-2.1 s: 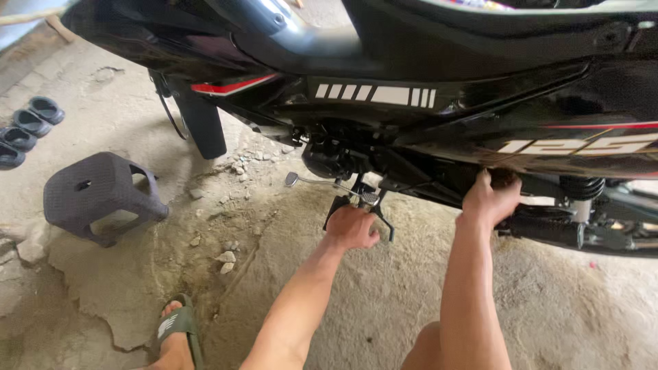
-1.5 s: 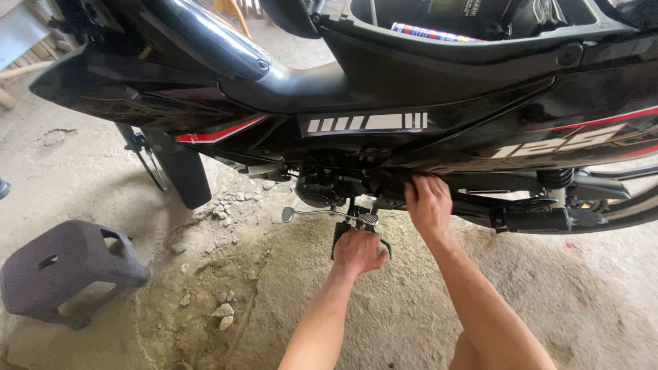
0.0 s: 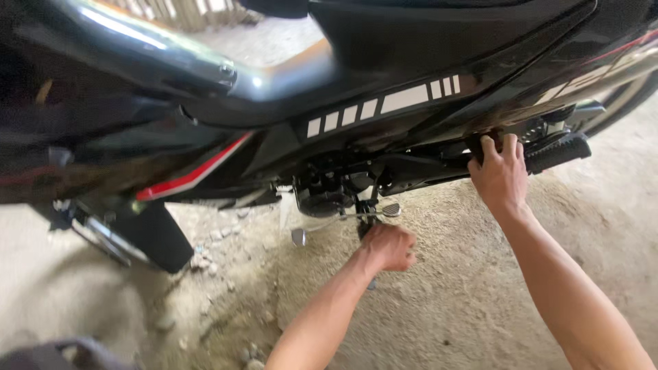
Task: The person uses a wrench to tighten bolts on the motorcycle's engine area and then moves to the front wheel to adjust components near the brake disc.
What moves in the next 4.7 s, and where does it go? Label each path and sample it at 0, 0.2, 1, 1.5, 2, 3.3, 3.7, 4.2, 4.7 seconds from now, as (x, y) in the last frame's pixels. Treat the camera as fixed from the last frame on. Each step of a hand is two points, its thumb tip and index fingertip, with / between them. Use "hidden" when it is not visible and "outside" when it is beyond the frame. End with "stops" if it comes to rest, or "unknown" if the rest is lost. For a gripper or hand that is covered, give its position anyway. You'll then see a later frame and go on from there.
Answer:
dark cleaning rag: (487, 145) (486, 155) (415, 215) (440, 184) (411, 198) (388, 210) (340, 204) (338, 190) (362, 173)
left hand: (400, 250)/(398, 252) (407, 249)/(403, 251) (400, 243)/(397, 241) (401, 239)/(397, 241) (408, 241)/(400, 244) (361, 224)/(371, 215) (340, 216)/(342, 203) (336, 211)/(331, 184) (320, 208)/(324, 193)
right hand: (474, 164)/(486, 138) (474, 176)/(500, 147) (425, 218)/(436, 220) (450, 179)/(442, 181) (412, 194)/(411, 189) (402, 219)/(393, 198) (373, 214)/(387, 182) (327, 232)/(343, 192) (345, 203)/(356, 165)

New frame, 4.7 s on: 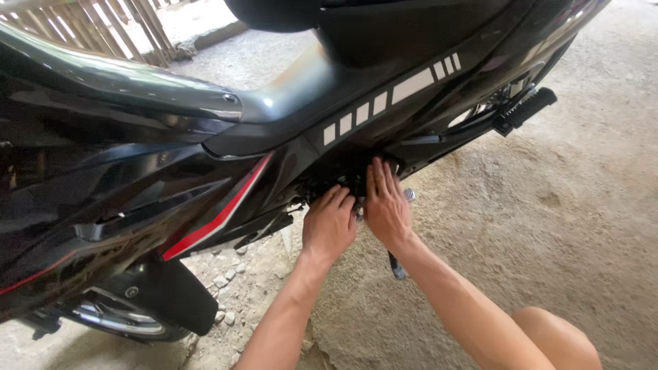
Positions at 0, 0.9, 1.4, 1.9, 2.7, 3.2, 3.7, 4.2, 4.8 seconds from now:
dark cleaning rag: (378, 168) (397, 166) (377, 165) (376, 150) (428, 143) (424, 139) (430, 137) (396, 158) (380, 167)
left hand: (352, 212)/(350, 196) (345, 224)/(350, 221) (346, 223)/(347, 220) (345, 225)/(347, 221) (346, 220)/(341, 230) (353, 222)/(349, 223) (367, 230)/(358, 228) (356, 235)/(354, 226) (347, 224)/(348, 229)
right hand: (368, 201)/(372, 161) (392, 164)/(388, 162) (369, 192)/(382, 160) (381, 177)/(376, 149) (424, 154)/(425, 132) (423, 152)/(417, 134) (425, 151)/(426, 133) (383, 183)/(393, 161) (373, 202)/(382, 169)

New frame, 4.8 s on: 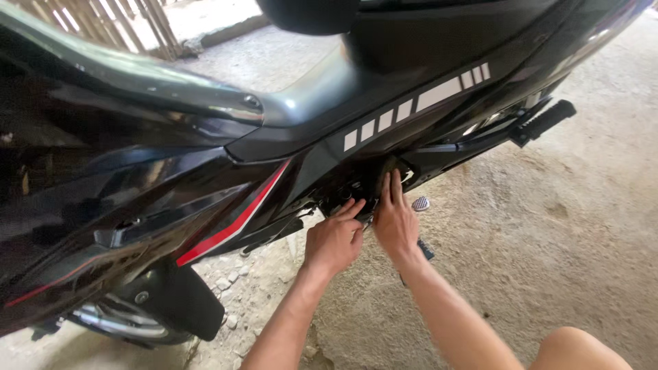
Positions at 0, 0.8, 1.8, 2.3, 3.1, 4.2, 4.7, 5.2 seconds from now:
dark cleaning rag: (390, 173) (378, 181) (400, 173) (400, 166) (387, 188) (391, 159) (374, 177) (371, 168)
left hand: (356, 230)/(356, 234) (359, 232)/(358, 234) (345, 241)/(346, 241) (347, 242)/(348, 240) (348, 239)/(349, 237) (347, 233)/(348, 230) (351, 235)/(347, 237) (356, 231)/(353, 229)
right hand: (381, 207)/(391, 174) (377, 209)/(381, 176) (394, 176)/(390, 180) (394, 169)/(404, 172) (380, 201)/(383, 201) (386, 190)/(377, 160) (375, 199)/(370, 167) (384, 193)/(382, 186)

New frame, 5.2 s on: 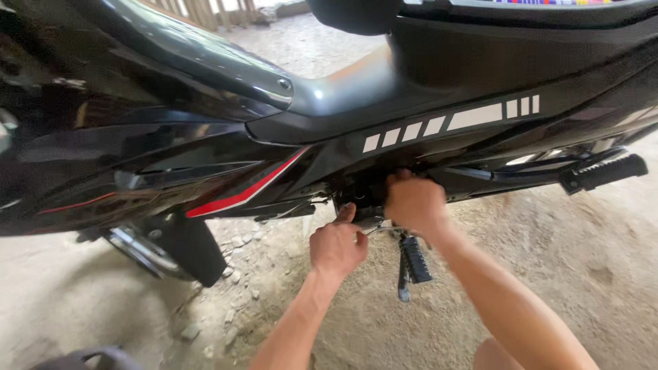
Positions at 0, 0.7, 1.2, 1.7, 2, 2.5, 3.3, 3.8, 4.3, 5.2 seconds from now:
dark cleaning rag: (395, 176) (397, 184) (388, 183) (392, 178) (398, 175) (430, 195) (431, 189) (391, 191) (396, 181) (401, 203)
left hand: (360, 232)/(359, 230) (360, 243)/(360, 235) (353, 240)/(356, 237) (358, 239)/(355, 237) (352, 247)/(353, 239) (352, 253)/(349, 242) (355, 258)/(352, 243) (359, 259)/(355, 246) (354, 253)/(355, 236) (362, 258)/(356, 247)
right hand: (400, 203)/(402, 196) (384, 210)/(392, 175) (399, 214)/(381, 176) (393, 203)/(387, 172) (397, 194)/(396, 171) (420, 214)/(440, 191) (432, 207)/(441, 181) (387, 222)/(383, 190) (391, 216)/(384, 182) (397, 212)/(400, 201)

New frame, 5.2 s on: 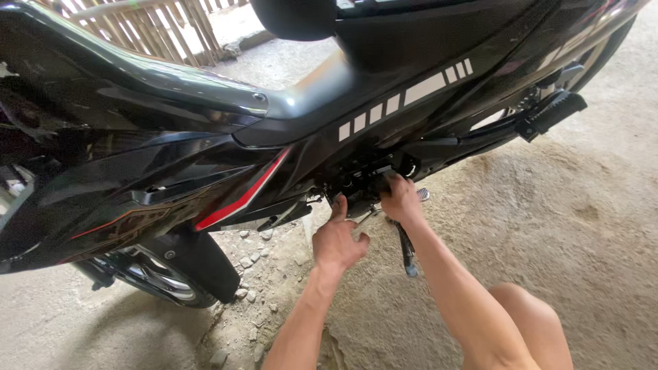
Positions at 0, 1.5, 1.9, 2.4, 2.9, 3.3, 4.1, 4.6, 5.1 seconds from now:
dark cleaning rag: (385, 183) (356, 177) (358, 168) (367, 168) (377, 166) (398, 178) (387, 191) (362, 213) (374, 184)
right hand: (383, 192)/(383, 182) (351, 190)/(360, 168) (365, 184)/(352, 170) (369, 185)/(372, 162) (377, 198)/(385, 162) (391, 186)/(390, 186) (384, 200)/(392, 198) (366, 226)/(368, 217) (370, 203)/(370, 173)

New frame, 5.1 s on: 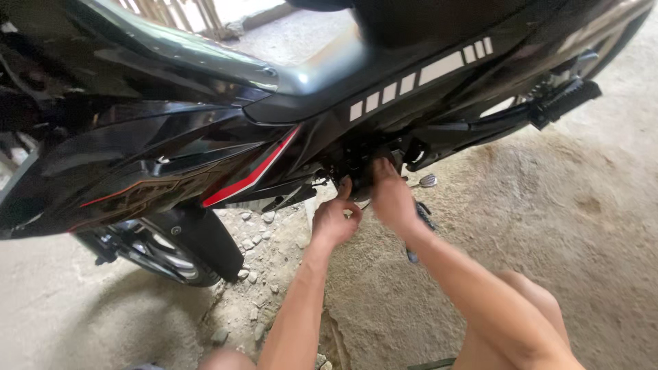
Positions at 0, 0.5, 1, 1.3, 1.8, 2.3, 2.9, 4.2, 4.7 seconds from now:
dark cleaning rag: (380, 164) (367, 174) (351, 162) (349, 176) (326, 192) (341, 172) (347, 165) (327, 180) (327, 191)
left hand: (359, 209)/(361, 210) (358, 213)/(359, 212) (357, 217)/(359, 217) (339, 213)/(336, 206) (332, 200)/(320, 199) (356, 199)/(331, 169) (371, 180)/(351, 156) (329, 198)/(323, 180) (331, 196)/(329, 194)
right hand: (376, 184)/(378, 153) (382, 191)/(372, 163) (368, 186)/(350, 164) (361, 195)/(344, 176) (362, 188)/(366, 171) (380, 195)/(379, 185) (390, 203)/(385, 187) (372, 200)/(369, 192) (359, 196)/(360, 190)

